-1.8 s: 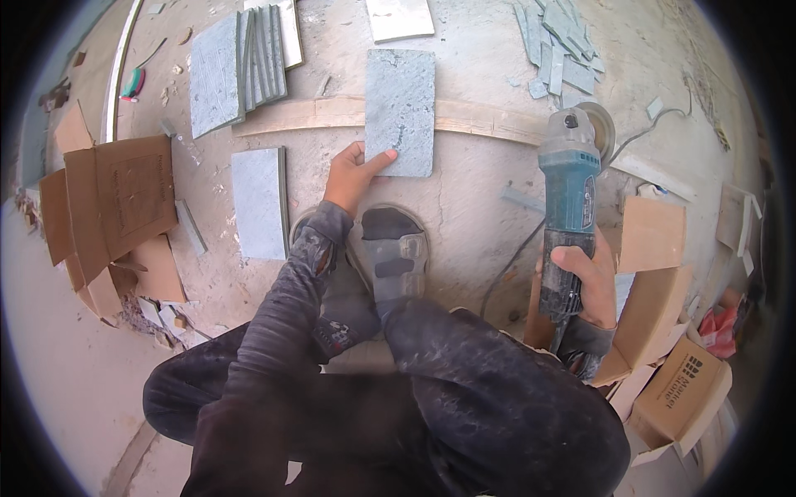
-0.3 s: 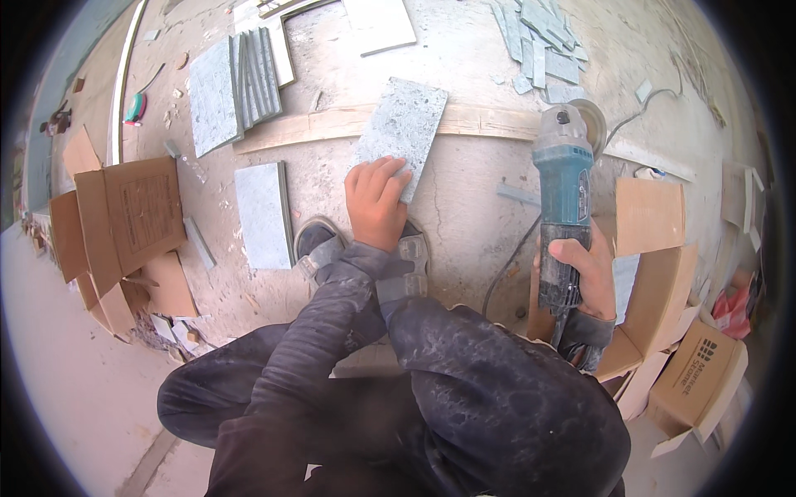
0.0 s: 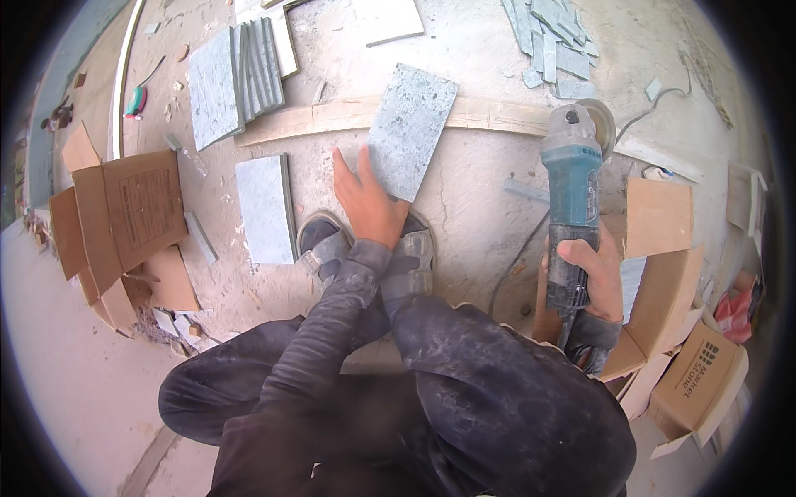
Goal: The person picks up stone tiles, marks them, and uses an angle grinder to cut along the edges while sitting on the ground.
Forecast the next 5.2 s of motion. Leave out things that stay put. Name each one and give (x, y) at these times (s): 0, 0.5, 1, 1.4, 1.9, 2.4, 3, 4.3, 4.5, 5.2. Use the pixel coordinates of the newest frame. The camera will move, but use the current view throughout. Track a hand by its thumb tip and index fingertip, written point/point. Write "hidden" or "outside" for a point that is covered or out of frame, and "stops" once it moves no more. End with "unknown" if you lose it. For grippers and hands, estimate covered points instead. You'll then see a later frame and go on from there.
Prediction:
speckled blue-grey stone tile: (410, 132) (413, 132) (411, 156) (406, 161) (405, 161) (406, 161) (382, 134) (398, 142) (396, 139) (399, 162)
left hand: (399, 191)/(364, 148) (400, 202)/(361, 155) (383, 198)/(381, 200) (370, 196)/(365, 212) (370, 108)/(367, 130) (370, 118)/(369, 142) (390, 171)/(370, 167) (365, 138)/(368, 130) (365, 136)/(363, 128) (374, 171)/(369, 161)

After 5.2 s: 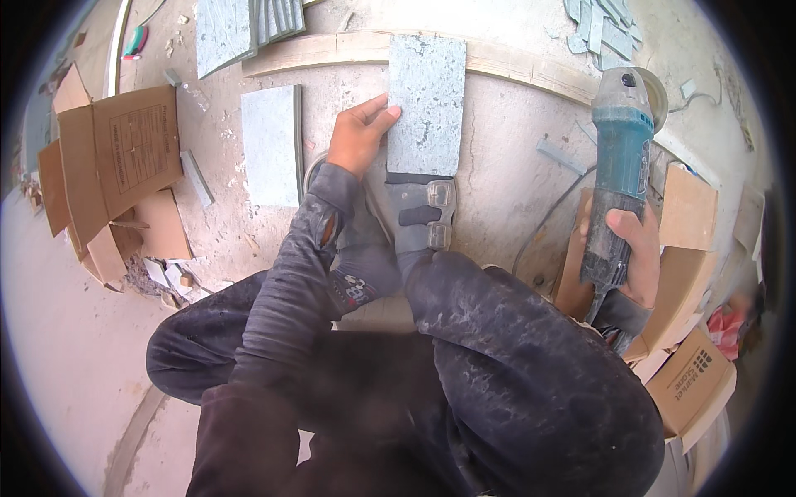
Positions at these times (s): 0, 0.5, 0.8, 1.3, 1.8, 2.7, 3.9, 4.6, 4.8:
speckled blue-grey stone tile: (427, 104) (425, 104) (428, 103) (421, 92) (440, 54) (435, 53) (442, 34) stops
left hand: (399, 110)/(392, 101) (403, 175)/(386, 150) (434, 154)/(380, 102) (444, 127)/(419, 87) (410, 73)/(423, 72) (407, 111)/(410, 96) (477, 101)/(473, 78) (395, 86)/(403, 88) (395, 86)/(404, 86)

